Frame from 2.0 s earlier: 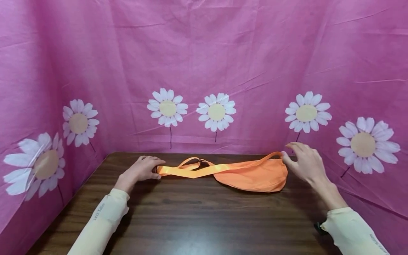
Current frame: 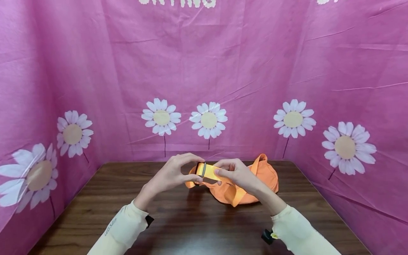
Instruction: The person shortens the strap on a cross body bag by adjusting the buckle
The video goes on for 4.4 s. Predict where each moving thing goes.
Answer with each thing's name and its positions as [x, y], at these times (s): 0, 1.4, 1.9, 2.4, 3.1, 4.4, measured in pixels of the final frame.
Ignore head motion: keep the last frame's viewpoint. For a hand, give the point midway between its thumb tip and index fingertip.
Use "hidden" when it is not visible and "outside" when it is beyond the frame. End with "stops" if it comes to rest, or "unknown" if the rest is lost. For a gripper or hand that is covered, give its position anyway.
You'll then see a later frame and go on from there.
orange cross body bag: [245, 191] [251, 179] [253, 178] [252, 178] [239, 192] [240, 193]

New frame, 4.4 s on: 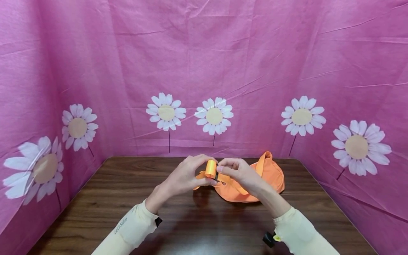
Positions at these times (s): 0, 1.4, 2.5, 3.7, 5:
right hand: [220, 172] [226, 168] [229, 169] [232, 173] [231, 174]

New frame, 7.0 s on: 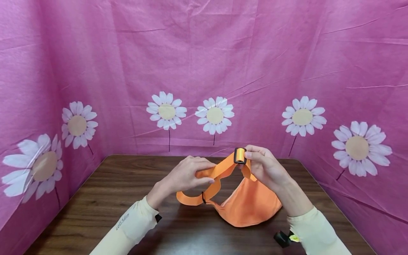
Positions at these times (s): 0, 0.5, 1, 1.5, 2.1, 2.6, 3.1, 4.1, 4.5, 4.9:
orange cross body bag: [250, 203] [248, 204] [248, 204] [248, 204] [247, 205] [249, 205] [249, 206] [249, 211] stops
left hand: [219, 177] [226, 170] [225, 171] [225, 174] [226, 175] [222, 171] [223, 173] [222, 172] [225, 177] [226, 174]
right hand: [248, 157] [234, 168] [233, 171] [234, 174] [230, 173] [237, 172] [235, 171] [235, 169] [230, 173] [229, 175]

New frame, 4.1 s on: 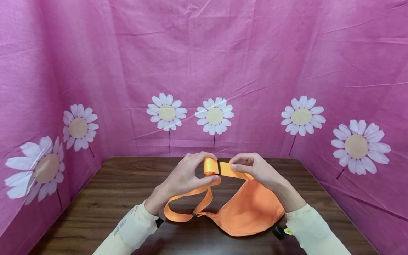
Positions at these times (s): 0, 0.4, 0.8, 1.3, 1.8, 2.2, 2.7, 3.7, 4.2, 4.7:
left hand: [222, 171] [225, 177] [226, 173] [222, 173] [214, 175] [211, 174] [227, 172] [226, 176] [221, 170] [223, 172]
right hand: [235, 169] [229, 172] [229, 175] [235, 165] [241, 158] [246, 156] [229, 170] [229, 175] [236, 169] [233, 170]

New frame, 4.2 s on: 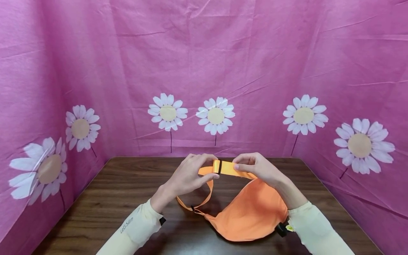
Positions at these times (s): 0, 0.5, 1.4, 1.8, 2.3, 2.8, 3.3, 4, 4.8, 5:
orange cross body bag: [251, 212] [249, 215] [239, 221] [233, 215] [221, 185] stops
left hand: [222, 170] [224, 173] [206, 157] [204, 141] [215, 137] [217, 161] [219, 165] [222, 165] [207, 155] [211, 154]
right hand: [237, 169] [234, 170] [234, 164] [231, 144] [233, 136] [223, 163] [221, 164] [226, 160] [239, 148] [236, 150]

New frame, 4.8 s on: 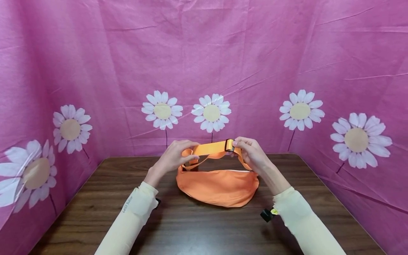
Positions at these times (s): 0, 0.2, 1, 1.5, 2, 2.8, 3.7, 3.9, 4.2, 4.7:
orange cross body bag: [218, 187] [218, 187] [219, 188] [220, 190] [219, 192] [218, 194] [215, 195] [215, 196] stops
left hand: [203, 153] [207, 153] [223, 159] [223, 162] [221, 159] [221, 162] [220, 162] [222, 163] [223, 159] [223, 169]
right hand: [236, 146] [233, 148] [229, 158] stops

